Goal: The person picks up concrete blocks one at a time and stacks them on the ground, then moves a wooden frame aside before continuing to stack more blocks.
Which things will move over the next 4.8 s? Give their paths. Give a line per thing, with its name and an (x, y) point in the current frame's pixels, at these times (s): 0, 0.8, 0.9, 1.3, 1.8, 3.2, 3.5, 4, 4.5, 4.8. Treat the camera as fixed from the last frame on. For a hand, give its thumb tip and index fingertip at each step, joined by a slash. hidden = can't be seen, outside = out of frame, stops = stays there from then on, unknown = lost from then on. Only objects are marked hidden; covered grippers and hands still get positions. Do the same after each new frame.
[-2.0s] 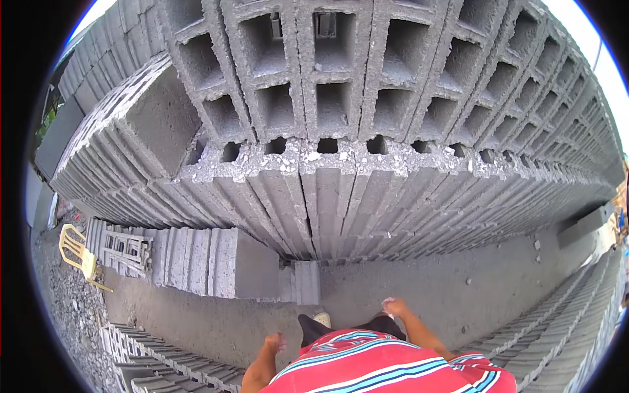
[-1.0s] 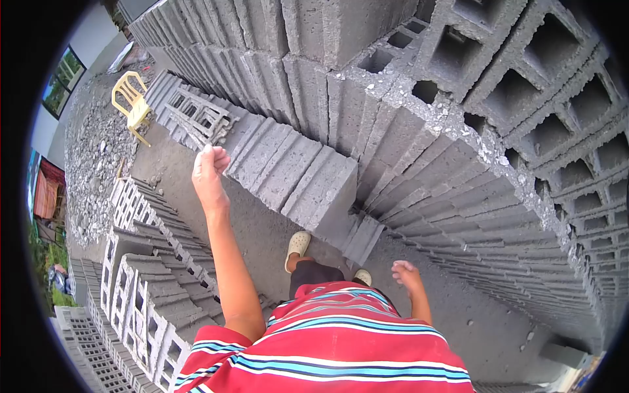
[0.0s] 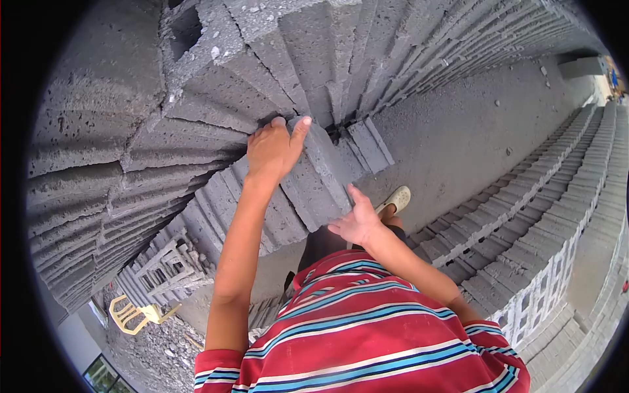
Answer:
gray hollow concrete block: (319, 177) (302, 169) (304, 169) (306, 171) (306, 169) (439, 186) (420, 171) (403, 155) (401, 159) (401, 160)
left hand: (309, 123)/(280, 127) (309, 112)/(284, 124) (315, 111)/(288, 122) (330, 123)/(300, 126) (323, 112)/(295, 120) (456, 145)/(452, 155) (442, 140)/(435, 148) (436, 143)/(429, 151) (429, 150)/(419, 138) (435, 152)/(422, 146)
right hand: (348, 184)/(332, 200) (348, 188)/(335, 192) (350, 189)/(339, 193) (359, 196)/(348, 203) (365, 188)/(348, 199) (499, 188)/(492, 190) (465, 179)/(462, 181) (447, 164)/(441, 162) (449, 173)/(443, 171) (451, 170)/(443, 169)

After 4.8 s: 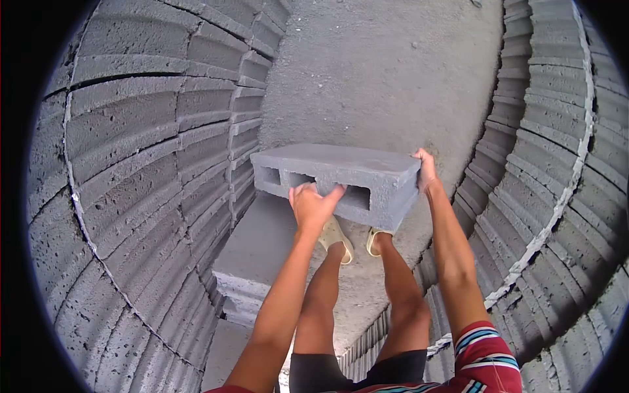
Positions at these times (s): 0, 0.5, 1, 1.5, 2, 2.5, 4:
gray hollow concrete block: (336, 183) (360, 170) (360, 170) (325, 171) (313, 160) (311, 158) (308, 154)
left hand: (345, 189)/(320, 194) (397, 174)/(384, 181) (305, 174)/(282, 169) (267, 162)/(253, 156) (257, 155)/(240, 151) (272, 158)/(260, 176) (275, 152)/(272, 158)
right hand: (414, 150)/(402, 154) (429, 193)/(426, 193) (416, 176)/(431, 176) (384, 193)/(401, 194) (374, 179)/(390, 180) (370, 171)/(392, 172) (372, 172)/(382, 175)

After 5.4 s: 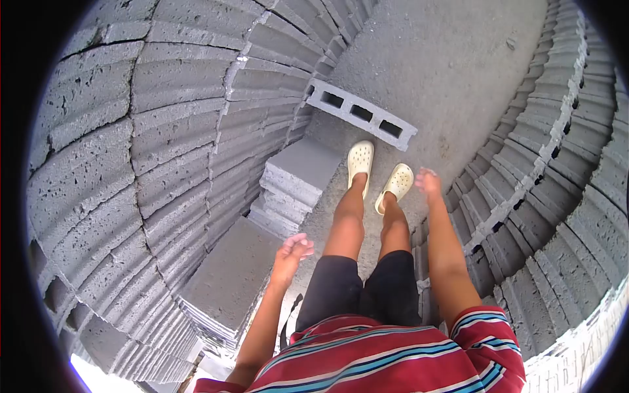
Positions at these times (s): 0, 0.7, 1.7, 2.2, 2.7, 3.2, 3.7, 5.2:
gray hollow concrete block: (303, 169) (302, 171) (331, 192) (356, 187) (373, 184) (378, 183) (370, 177) (351, 146)
left hand: (303, 241)/(304, 235) (264, 160)/(265, 167) (321, 206)/(311, 191) (383, 197)/(378, 198) (412, 197)/(405, 184) (342, 183)/(329, 179) (333, 163)/(321, 158) (324, 135)/(319, 146)
right hand: (420, 168)/(419, 169) (312, 198)/(326, 196) (351, 208)/(361, 217) (378, 192)/(406, 194) (416, 183)/(425, 182) (414, 195)/(428, 196) (406, 199)/(414, 200) (384, 166)/(396, 165)

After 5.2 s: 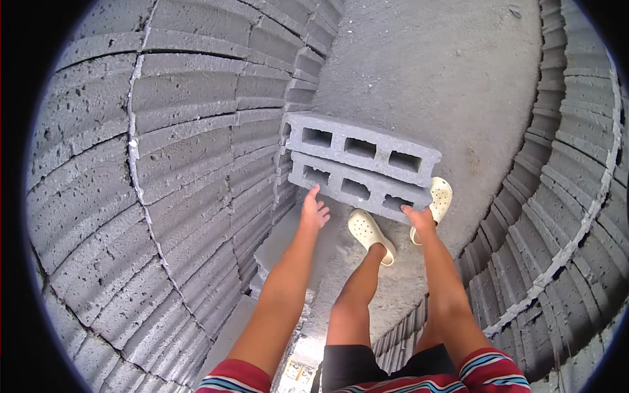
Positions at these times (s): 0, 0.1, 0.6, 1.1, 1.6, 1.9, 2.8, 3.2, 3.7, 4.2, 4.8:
gray hollow concrete block: (358, 190) (358, 190) (355, 189) (352, 187) (352, 184) (352, 182) stops
gray hollow concrete block: (273, 251) (273, 251) (273, 251) (273, 251) (273, 251) (273, 251) (273, 251) (273, 251) (273, 251) (299, 250) (338, 263)
left hand: (317, 186)/(316, 198) (318, 175)/(321, 182) (320, 177)/(318, 177) (316, 175)/(315, 176) (312, 175)/(314, 198) (319, 205)/(318, 211) (332, 346)/(336, 338) (344, 376)/(346, 367) (250, 282)/(249, 276) (258, 249)/(258, 251) (309, 260)/(307, 257)
right hand: (404, 210)/(419, 202) (406, 208)/(416, 200) (406, 207)/(414, 200) (402, 202)/(413, 198) (401, 201)/(409, 192) (402, 199)/(414, 201) (412, 286)/(421, 278) (433, 297)/(434, 290) (309, 311)/(311, 307) (298, 280)/(323, 275) (364, 271)/(364, 268)

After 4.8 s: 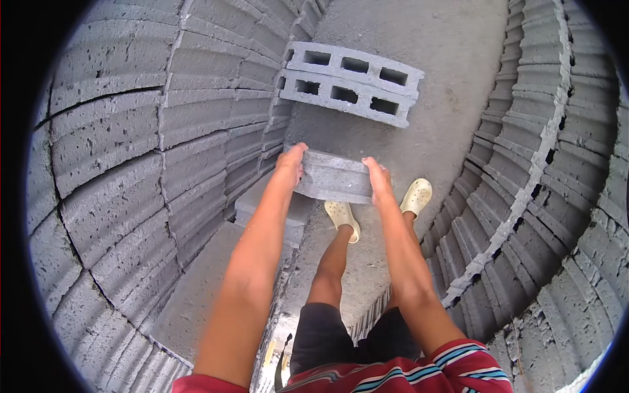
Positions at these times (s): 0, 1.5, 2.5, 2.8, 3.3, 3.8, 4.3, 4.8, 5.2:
gray hollow concrete block: (332, 177) (375, 165) (350, 144) (341, 131) (342, 131) (335, 128) stops
left hand: (308, 146)/(304, 154) (352, 178)/(332, 175) (304, 130)/(289, 123) (297, 117)/(282, 111) (315, 122)/(314, 127) (306, 122)/(306, 123) (330, 162)/(323, 163) (310, 264)/(307, 257) (297, 249)/(298, 243)
right hand: (365, 158)/(363, 165) (417, 165)/(429, 162) (398, 161)/(405, 164) (389, 145)/(396, 148) (387, 144)/(392, 142) (381, 137)/(389, 139) (392, 209)/(393, 216) (387, 255)/(384, 256) (440, 228)/(432, 219)

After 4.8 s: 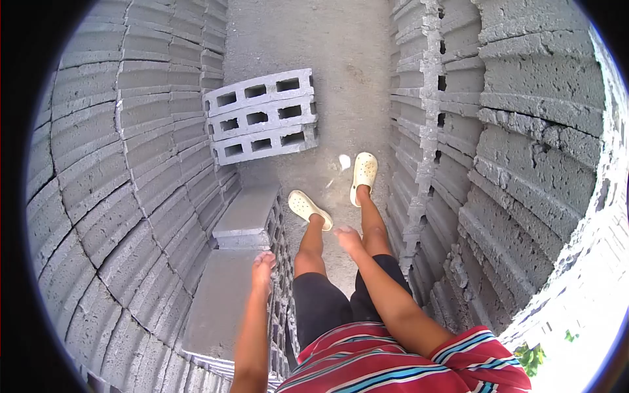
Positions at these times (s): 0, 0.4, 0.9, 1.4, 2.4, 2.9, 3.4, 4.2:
gray hollow concrete block: (221, 305) (221, 305) (221, 305) (221, 305) (221, 305) (221, 305) (230, 301) (238, 318)
left hand: (271, 255)/(270, 252) (257, 247)/(259, 244) (235, 237)/(243, 232) (228, 243)/(238, 236) (239, 311)/(242, 303) (184, 370)/(186, 361) (177, 353)/(187, 344) (193, 371)/(201, 354)
right hand: (334, 228)/(336, 230) (320, 194)/(317, 190) (340, 180)/(342, 175) (326, 208)/(329, 196) (288, 208)/(293, 204) (240, 313)/(250, 305) (236, 360)/(254, 347) (260, 376)/(279, 376)

